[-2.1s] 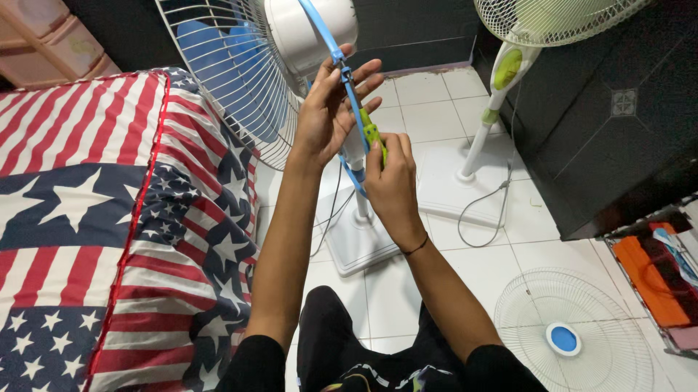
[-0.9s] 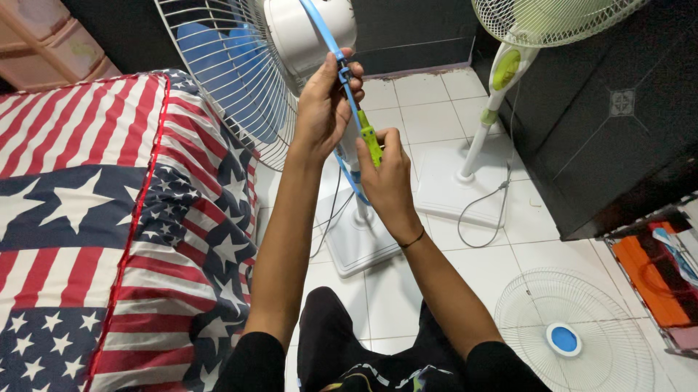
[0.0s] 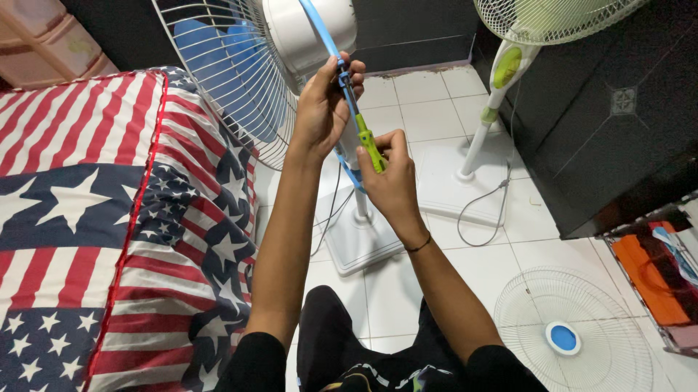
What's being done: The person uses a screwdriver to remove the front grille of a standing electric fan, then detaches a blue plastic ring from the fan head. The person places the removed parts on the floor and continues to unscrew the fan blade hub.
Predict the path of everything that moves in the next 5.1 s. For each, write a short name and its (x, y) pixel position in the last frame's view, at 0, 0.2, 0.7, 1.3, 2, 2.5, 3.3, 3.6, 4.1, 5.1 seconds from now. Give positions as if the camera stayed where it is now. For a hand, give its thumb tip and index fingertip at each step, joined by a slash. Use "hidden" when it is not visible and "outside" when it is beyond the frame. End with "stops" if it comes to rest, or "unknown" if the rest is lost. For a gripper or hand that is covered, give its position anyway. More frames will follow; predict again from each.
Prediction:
right hand: (359, 148)/(375, 145) (369, 145)/(368, 145) (373, 147)/(372, 140) (360, 146)/(374, 137) (370, 143)/(378, 127) (365, 151)/(379, 147) (364, 154)/(370, 154) (365, 154)/(366, 148) (370, 148)/(374, 148) (364, 155)/(381, 150)

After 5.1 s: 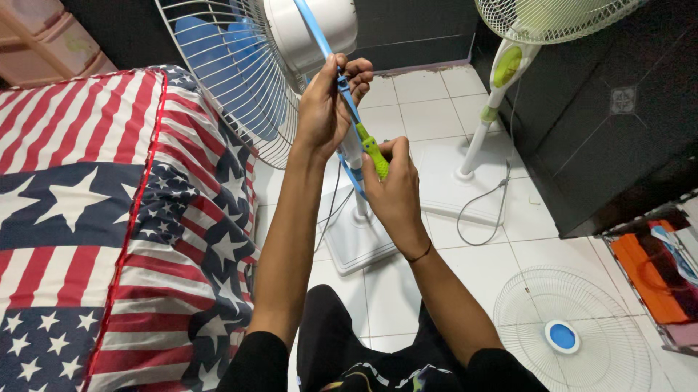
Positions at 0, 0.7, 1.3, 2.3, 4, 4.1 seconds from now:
green-handled screwdriver: (365, 137) (366, 142) (387, 137) (368, 50) (351, 124) (344, 155)
blue plastic ring: (349, 102) (353, 107) (353, 182) (353, 116) (324, 128) (329, 129)
left hand: (328, 57)/(346, 63) (326, 57)/(344, 64) (319, 52)/(342, 43) (331, 54)/(353, 48) unknown
right hand: (365, 156)/(383, 151) (358, 154)/(367, 163) (377, 149)/(384, 158) (344, 63)/(346, 52) (319, 115)/(327, 99) (315, 145)/(323, 130)

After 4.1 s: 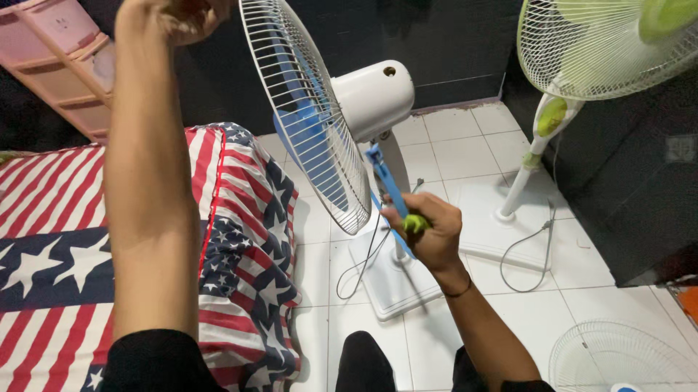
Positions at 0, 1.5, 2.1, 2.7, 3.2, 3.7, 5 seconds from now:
green-handled screwdriver: (412, 222) (516, 326) (548, 331) (480, 388) outside outside outside
blue plastic ring: (390, 191) (406, 305) (431, 313) (438, 333) (476, 348) (477, 372) (480, 383)
left hand: outside (313, 288)/(326, 278) (342, 276)/(344, 262) (433, 299)/(444, 291) outside/(445, 378) outside outside
right hand: (384, 212)/(392, 198) (493, 316)/(502, 302) (528, 331)/(537, 322) outside/(489, 389) outside outside outside

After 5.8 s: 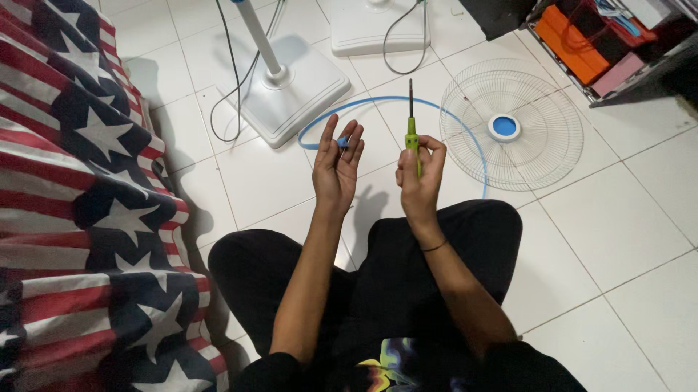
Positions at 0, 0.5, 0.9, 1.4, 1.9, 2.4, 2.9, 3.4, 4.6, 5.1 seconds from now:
green-handled screwdriver: (411, 131) (380, 161) (393, 164) (358, 201) (349, 197) (393, 155) (399, 162) (473, 132) (522, 117) (505, 130)
blue plastic ring: (393, 98) (396, 97) (388, 99) (369, 94) (378, 90) (393, 89) stops
small dark screw: (350, 206) (350, 206) (350, 206) (355, 193) (361, 179) (367, 162) hidden hidden hidden hidden
left hand: (332, 140)/(335, 117) (332, 144)/(334, 122) (329, 146)/(334, 124) (326, 175)/(334, 163) (335, 209)/(340, 197) (347, 163)/(350, 147) (347, 141)/(388, 131) (423, 137)/(429, 141) (434, 169)/(427, 165) (406, 168)/(402, 167)
right hand: (408, 153)/(416, 143) (382, 178)/(389, 166) (387, 174)/(397, 174) (354, 210)/(356, 203) (345, 200)/(349, 196) (370, 162)/(370, 161) (386, 165)/(385, 159) (457, 136)/(461, 137) (508, 111)/(511, 121) (490, 127)/(491, 138)

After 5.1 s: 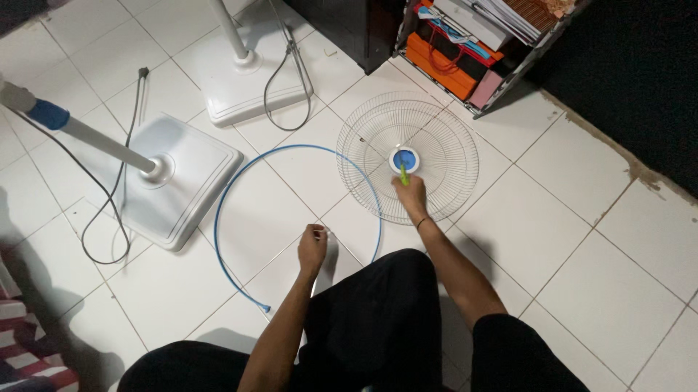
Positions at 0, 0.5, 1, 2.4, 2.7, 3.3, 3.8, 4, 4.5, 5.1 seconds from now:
green-handled screwdriver: (404, 172) (367, 237) (360, 245) (503, 195) (501, 207) (441, 218) (458, 219) (455, 218) (381, 197) (169, 188)
blue plastic ring: (294, 146) (299, 149) (288, 151) (418, 98) (417, 103) (421, 102) (425, 103) (396, 106) stops
left hand: (324, 230)/(320, 228) (254, 293)/(229, 301) (236, 297)/(226, 301) (338, 197)/(326, 198) (353, 210)/(344, 209) (367, 235)/(364, 216) (386, 247)/(390, 227) (346, 244)/(355, 224) (269, 252)/(270, 235) (100, 280)/(99, 257)
right hand: (389, 173)/(393, 181) (368, 240)/(387, 231) (358, 253)/(364, 251) (497, 197)/(494, 207) (490, 205)/(489, 214) (446, 219)/(444, 207) (462, 220)/(462, 215) (461, 221)/(460, 212) (375, 200)/(381, 199) (147, 200)/(154, 200)

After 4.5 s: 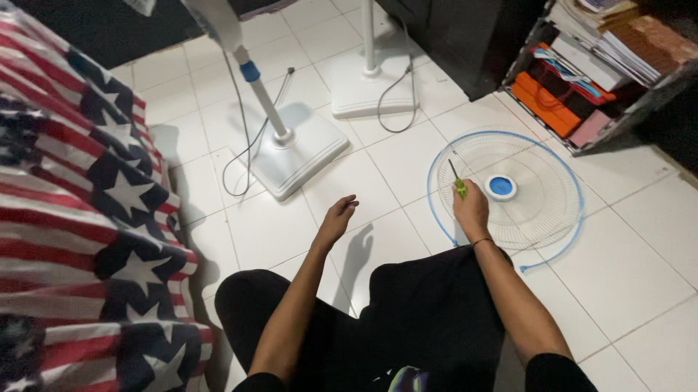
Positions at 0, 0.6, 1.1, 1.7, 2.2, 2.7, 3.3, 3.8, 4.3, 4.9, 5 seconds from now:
green-handled screwdriver: (458, 183) (314, 121) (227, 14) outside outside outside outside outside outside outside outside
white standing fan with blue blades: (251, 74) (251, 74) (251, 74) outside outside outside outside outside outside outside outside
left hand: (352, 206)/(355, 196) (251, 174)/(253, 161) outside outside outside outside outside outside outside outside outside
right hand: (453, 184)/(458, 186) (300, 125)/(301, 128) (201, 18)/outside outside outside outside outside outside outside outside outside

